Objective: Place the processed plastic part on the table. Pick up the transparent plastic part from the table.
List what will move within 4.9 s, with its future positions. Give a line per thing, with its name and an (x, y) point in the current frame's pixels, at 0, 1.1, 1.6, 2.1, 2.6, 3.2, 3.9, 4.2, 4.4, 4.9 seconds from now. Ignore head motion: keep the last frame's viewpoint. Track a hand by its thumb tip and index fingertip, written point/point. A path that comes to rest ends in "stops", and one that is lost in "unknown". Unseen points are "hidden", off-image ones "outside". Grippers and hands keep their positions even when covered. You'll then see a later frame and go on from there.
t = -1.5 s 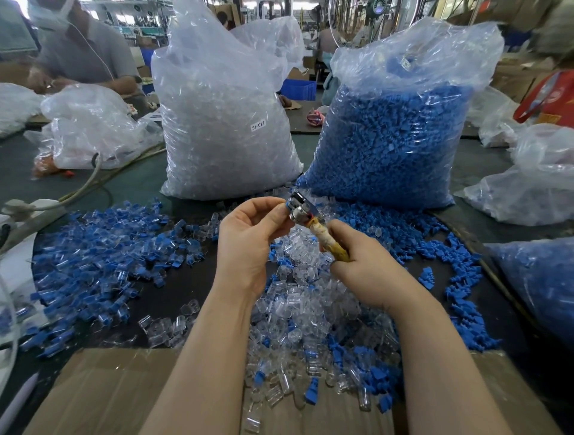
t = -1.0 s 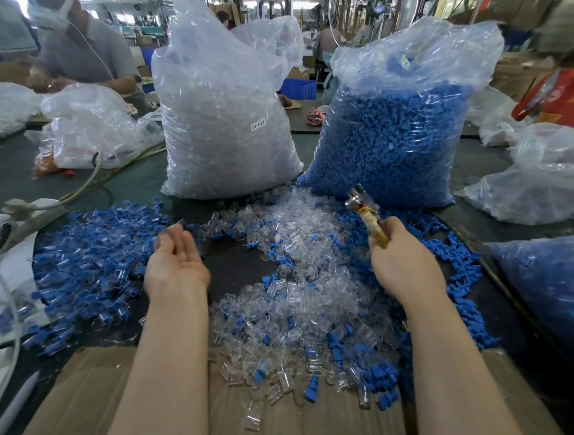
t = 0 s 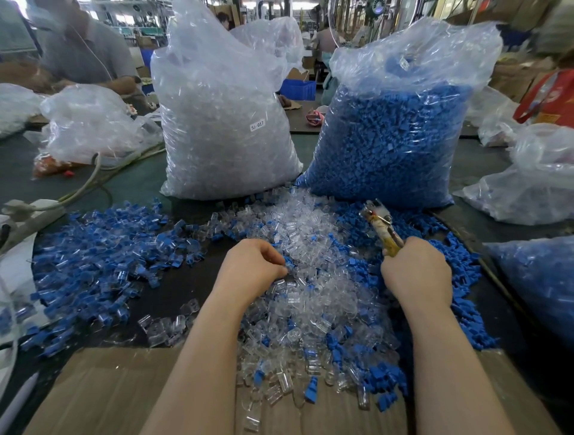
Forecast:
metal pliers with yellowed taped handle: (384, 230) (359, 194) (359, 190) (356, 189) (347, 191) (336, 196) (339, 192) (337, 193) (334, 194) (333, 213)
small clear plastic part with blue insert: (285, 272) (301, 232) (300, 223) (314, 226) (320, 229) (322, 227) (318, 217) (320, 215) (322, 214) (299, 205)
left hand: (286, 269)/(284, 266) (301, 229)/(306, 230) (304, 224)/(297, 214) (319, 227)/(302, 215) (330, 242)/(320, 231) (329, 237)/(320, 232) (311, 219)/(312, 217) (316, 220)/(315, 218) (317, 219)/(317, 217) (294, 208)/(296, 209)
right hand: (389, 251)/(400, 259) (342, 220)/(340, 234) (338, 216)/(338, 226) (336, 212)/(336, 221) (331, 217)/(336, 230) (326, 222)/(334, 232) (325, 214)/(334, 226) (323, 215)/(334, 224) (324, 217)/(330, 223) (325, 248)/(328, 242)

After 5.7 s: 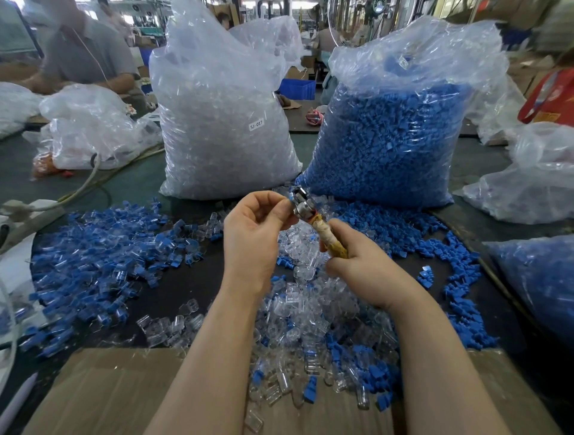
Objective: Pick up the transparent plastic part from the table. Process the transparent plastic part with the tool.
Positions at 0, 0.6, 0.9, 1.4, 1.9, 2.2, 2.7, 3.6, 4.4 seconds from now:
metal pliers with yellowed taped handle: (319, 224) (331, 214) (377, 233) (377, 239) (376, 242) (381, 232) (376, 207) (359, 195) (347, 197)
small clear plastic part with blue insert: (292, 203) (281, 201) (197, 216) hidden hidden hidden hidden hidden hidden
small clear plastic part with blue insert: hidden hidden hidden hidden hidden (304, 263) (304, 256) (301, 215) (321, 213)
left hand: (287, 203)/(290, 202) (278, 205)/(280, 203) (202, 220)/(204, 219) (229, 217)/(233, 215) (282, 267)/(284, 259) (305, 258)/(296, 262) (305, 256)/(302, 251) (309, 217)/(295, 207) (321, 218)/(315, 213)
right hand: (324, 263)/(322, 248) (333, 252)/(333, 243) (380, 259)/(392, 262) (381, 266)/(396, 258) (380, 270)/(391, 268) (383, 255)/(394, 256) (363, 230)/(359, 228) (333, 219)/(337, 220) (328, 214)/(335, 221)

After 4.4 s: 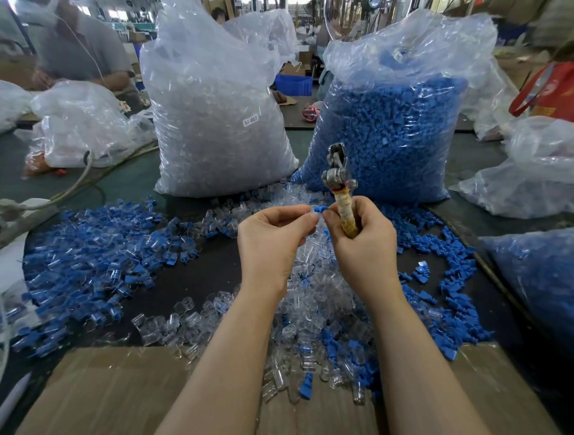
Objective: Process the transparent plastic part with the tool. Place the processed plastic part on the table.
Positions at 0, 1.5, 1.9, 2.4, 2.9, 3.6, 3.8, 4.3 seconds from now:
metal pliers with yellowed taped handle: (343, 194) (323, 221) (325, 224) (319, 221) (319, 222) (318, 226) (323, 220) (384, 237)
small clear plastic part with blue insert: (317, 210) (293, 196) (295, 195) (285, 193) (285, 196) (289, 199) (263, 194) hidden
left hand: (317, 215)/(311, 210) (291, 202)/(289, 198) (292, 201)/(291, 197) (281, 197)/(280, 194) (282, 200)/(281, 197) (286, 203)/(286, 199) (261, 202)/(258, 198) (136, 246)/(140, 232)
right hand: (323, 211)/(330, 218) (319, 254)/(322, 240) (335, 256)/(328, 247) (321, 260)/(320, 244) (319, 262)/(318, 243) (325, 258)/(317, 248) (324, 249)/(324, 241) (387, 263)/(405, 259)

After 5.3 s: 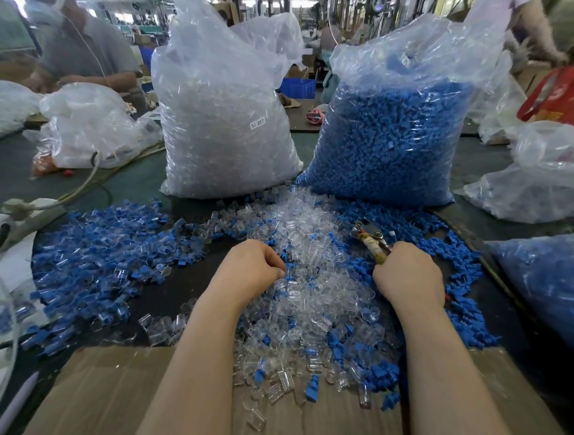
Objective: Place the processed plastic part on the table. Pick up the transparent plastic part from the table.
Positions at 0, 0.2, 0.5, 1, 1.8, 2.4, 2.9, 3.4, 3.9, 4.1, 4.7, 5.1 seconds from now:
metal pliers with yellowed taped handle: (373, 244) (375, 242) (373, 203) (351, 197) (338, 203) (331, 227) (331, 230) (335, 223) (394, 237) (385, 242) (377, 242) (376, 225)
small clear plastic part with blue insert: hidden (286, 271) (302, 234) (319, 223) (316, 218) (303, 204) (304, 205) (283, 202) hidden hidden hidden hidden
left hand: (282, 268)/(288, 271) (286, 263)/(286, 266) (302, 236)/(298, 233) (320, 226)/(315, 222) (311, 217)/(310, 217) (298, 208)/(299, 206) (300, 209)/(300, 206) (279, 208)/(278, 203) (133, 248)/(139, 228) (160, 227)/(172, 215) (280, 259)/(279, 241) (286, 244)/(286, 243)
right hand: (386, 265)/(392, 267) (384, 260)/(391, 263) (359, 224)/(362, 228) (331, 216)/(335, 223) (324, 226)/(321, 226) (323, 256)/(327, 247) (334, 260)/(330, 254) (333, 249)/(331, 248) (395, 260)/(416, 256) (389, 265)/(411, 255) (385, 263)/(392, 260) (374, 241)/(382, 245)

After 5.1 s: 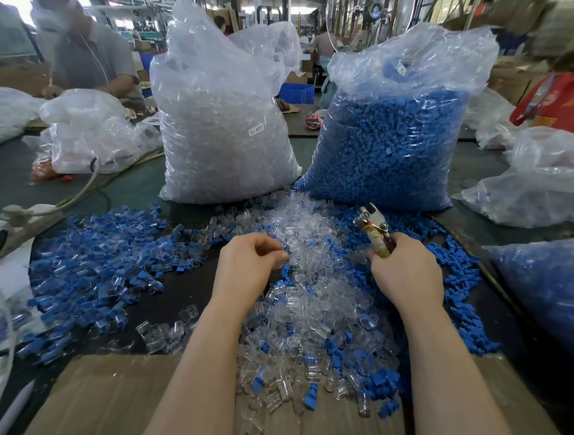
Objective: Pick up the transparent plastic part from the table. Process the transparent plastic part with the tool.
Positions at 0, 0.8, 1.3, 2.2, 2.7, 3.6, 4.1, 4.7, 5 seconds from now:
metal pliers with yellowed taped handle: (375, 231) (337, 229) (355, 213) (365, 213) (358, 213) (342, 213) (343, 216) (334, 233) (334, 235)
small clear plastic part with blue insert: (286, 254) (319, 236) (315, 233) (313, 224) (308, 223) (323, 227) (314, 223) (310, 213) (310, 212)
left hand: (285, 251)/(285, 250) (317, 236)/(319, 238) (317, 239)/(315, 233) (303, 223)/(302, 221) (306, 228)/(307, 223) (320, 233)/(320, 230) (308, 225)/(309, 226) (303, 214)/(304, 216) (303, 214)/(305, 215)
right hand: (373, 247)/(382, 252) (319, 245)/(323, 245) (326, 231)/(336, 233) (341, 227)/(339, 215) (334, 228)/(332, 224) (328, 231)/(328, 223) (327, 234)/(326, 229) (322, 253)/(321, 245) (335, 256)/(326, 252)

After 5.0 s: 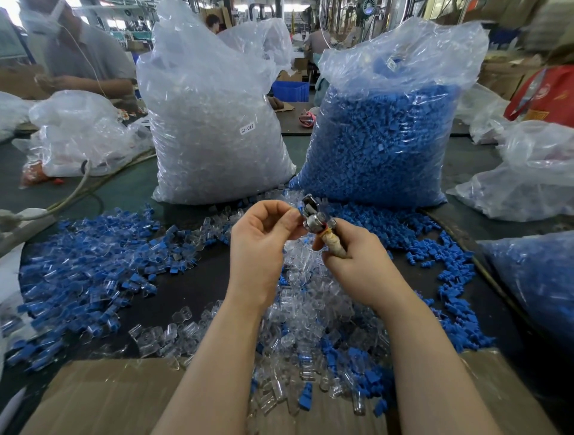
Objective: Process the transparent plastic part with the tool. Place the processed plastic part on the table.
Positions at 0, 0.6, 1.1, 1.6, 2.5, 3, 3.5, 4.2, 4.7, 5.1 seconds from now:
metal pliers with yellowed taped handle: (326, 233) (353, 226) (374, 242) (368, 245) (359, 241) (355, 248) (358, 220) (335, 217) stops
small clear plastic part with blue insert: (301, 211) (205, 216) hidden hidden hidden hidden hidden hidden hidden hidden
small clear plastic part with blue insert: hidden hidden hidden hidden hidden (280, 267) (278, 236) (303, 233) (318, 237) (317, 234)
left hand: (295, 213)/(296, 214) (206, 221)/(208, 221) (114, 252)/(135, 236) (264, 254)/(271, 242) (258, 248)/(269, 246) (282, 268)/(275, 260) (280, 239)/(276, 235) (299, 231)/(299, 224) (312, 239)/(319, 232) (316, 238)/(314, 233)
right hand: (328, 255)/(319, 251) (350, 238)/(356, 242) (378, 262)/(387, 261) (373, 264)/(383, 262) (359, 258)/(367, 266) (351, 263)/(364, 264) (343, 237)/(347, 231) (315, 236)/(321, 227) (319, 236)/(326, 228) (321, 235)/(324, 226)

